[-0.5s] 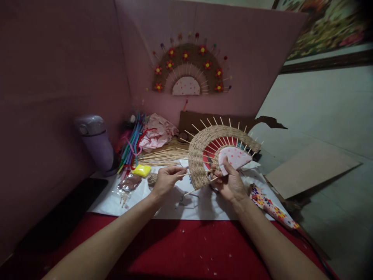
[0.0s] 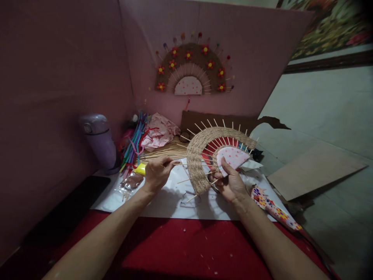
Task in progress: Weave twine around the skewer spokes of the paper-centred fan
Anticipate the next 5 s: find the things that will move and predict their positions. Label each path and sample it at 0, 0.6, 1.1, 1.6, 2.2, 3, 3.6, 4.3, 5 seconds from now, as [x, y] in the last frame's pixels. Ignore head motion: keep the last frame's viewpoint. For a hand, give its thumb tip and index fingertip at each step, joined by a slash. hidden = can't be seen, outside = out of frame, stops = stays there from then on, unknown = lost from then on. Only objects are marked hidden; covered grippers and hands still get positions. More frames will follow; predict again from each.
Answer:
twine-woven skewer fan with paper centre: [218, 148] [213, 150] [210, 152] [206, 154] [204, 156] [202, 156] [200, 158] [198, 161] [196, 164]
left hand: [177, 161]/[174, 164] [172, 158]/[172, 159] [177, 161]/[174, 164] [169, 157]/[167, 159] [168, 156]/[165, 158] [172, 162]/[169, 163] [172, 160]/[170, 161] [166, 156]/[164, 158] [164, 155]/[162, 156]
right hand: [221, 158]/[219, 163] [218, 159]/[217, 164] [216, 160]/[215, 165] [212, 163]/[211, 167] [211, 164]/[210, 167] [213, 164]/[209, 168] [211, 166]/[208, 172] [209, 168]/[205, 171] [208, 170]/[204, 175]

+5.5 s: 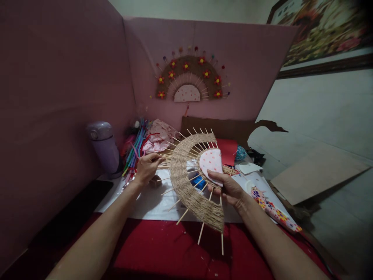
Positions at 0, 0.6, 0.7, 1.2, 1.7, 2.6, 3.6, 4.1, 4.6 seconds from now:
twine-woven skewer fan with paper centre: [195, 166] [195, 166] [195, 166] [196, 164] [195, 165] [194, 170] [193, 173] stops
left hand: [165, 159]/[163, 161] [166, 159]/[163, 163] [166, 159]/[163, 162] [172, 166]/[169, 171] [167, 159]/[164, 166] [157, 154]/[160, 154] [162, 158]/[160, 159] [157, 156]/[159, 156] [162, 160]/[164, 159]
right hand: [207, 172]/[203, 176] [208, 171]/[203, 176] [207, 171]/[203, 177] [209, 169]/[205, 180] [208, 170]/[204, 179] [206, 173]/[202, 180] [205, 176]/[205, 184] [207, 177]/[206, 187] [208, 177]/[206, 187]

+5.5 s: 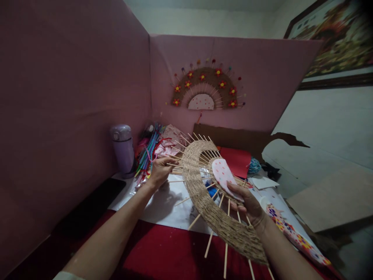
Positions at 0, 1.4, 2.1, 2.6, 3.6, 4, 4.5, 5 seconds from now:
twine-woven skewer fan with paper centre: [209, 181] [210, 182] [209, 181] [210, 183] [205, 186] [206, 187] [205, 189] [203, 188]
left hand: [176, 164]/[178, 163] [164, 149]/[164, 153] [163, 149]/[162, 154] [172, 157]/[170, 161] [171, 158]/[170, 162] [169, 157]/[169, 159] [172, 161]/[174, 159] [176, 165]/[178, 163]
right hand: [226, 184]/[219, 191] [223, 183]/[220, 191] [222, 183]/[218, 190] [224, 184]/[221, 195] [220, 186]/[222, 200] [220, 187]/[218, 196] [220, 189]/[217, 198] [221, 190]/[220, 203]

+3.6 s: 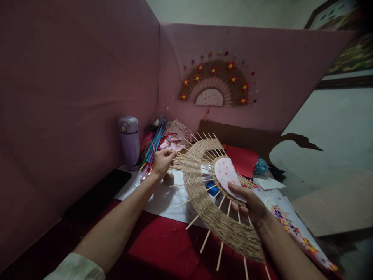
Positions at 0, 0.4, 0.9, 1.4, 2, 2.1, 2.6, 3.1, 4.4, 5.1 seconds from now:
twine-woven skewer fan with paper centre: [211, 182] [211, 183] [210, 185] [208, 185] [209, 184] [209, 184] [209, 186] [208, 190] [210, 192] [244, 166]
small ball of jute twine: [168, 179] [168, 179] [168, 179] [168, 179] [168, 179] [168, 179] [168, 179] [168, 179] [168, 179] [176, 182]
left hand: [177, 153]/[176, 157] [175, 151]/[175, 153] [178, 156]/[180, 154] [182, 160]/[184, 158] [176, 153]/[177, 153] [177, 152]/[177, 153] [177, 153]/[175, 153] [177, 152]/[174, 152] [189, 162]/[185, 160] [179, 192]/[180, 178]
right hand: [226, 184]/[228, 197] [226, 184]/[223, 193] [226, 186]/[222, 195] [227, 187]/[225, 200] [225, 186]/[221, 195] [225, 186]/[222, 195] [225, 188]/[227, 201] [225, 191]/[228, 205] [229, 198]/[232, 215] [253, 173]/[249, 182]

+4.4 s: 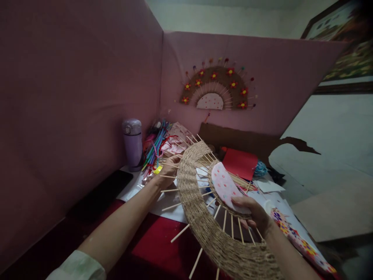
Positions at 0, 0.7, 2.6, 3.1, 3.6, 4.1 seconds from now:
twine-woven skewer fan with paper centre: [210, 193] [244, 168] [245, 161] [223, 150] [226, 151] [256, 149]
small ball of jute twine: [167, 184] [177, 183] hidden hidden hidden hidden
left hand: [190, 164]/[186, 162] [180, 194]/[181, 180] [216, 182]/[218, 184] [196, 159]/[198, 166] [212, 177]/[210, 186] [209, 269]/[207, 276]
right hand: [229, 199]/[232, 216] [252, 175]/[248, 184] unknown

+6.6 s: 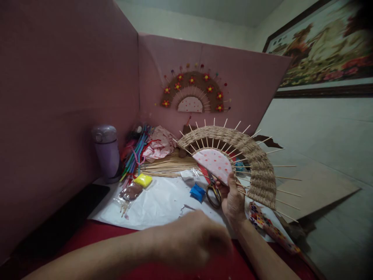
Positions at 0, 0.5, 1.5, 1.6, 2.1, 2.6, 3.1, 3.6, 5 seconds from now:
twine-woven skewer fan with paper centre: [223, 150] [222, 150] [217, 150] [216, 150] [219, 151] [222, 151] [209, 154] [187, 154] hidden
left hand: [218, 256]/[233, 267] [185, 150]/[182, 147] [183, 135]/[180, 139] [182, 136]/[180, 140] [177, 121]/[173, 127] [226, 270]/[220, 268] [206, 173]/[208, 178] [176, 168]/[178, 163] unknown
right hand: [229, 173]/[226, 174] [229, 174]/[226, 174] [224, 177]/[218, 181] [223, 178]/[217, 181] [227, 174]/[224, 174] [230, 173]/[226, 174] unknown

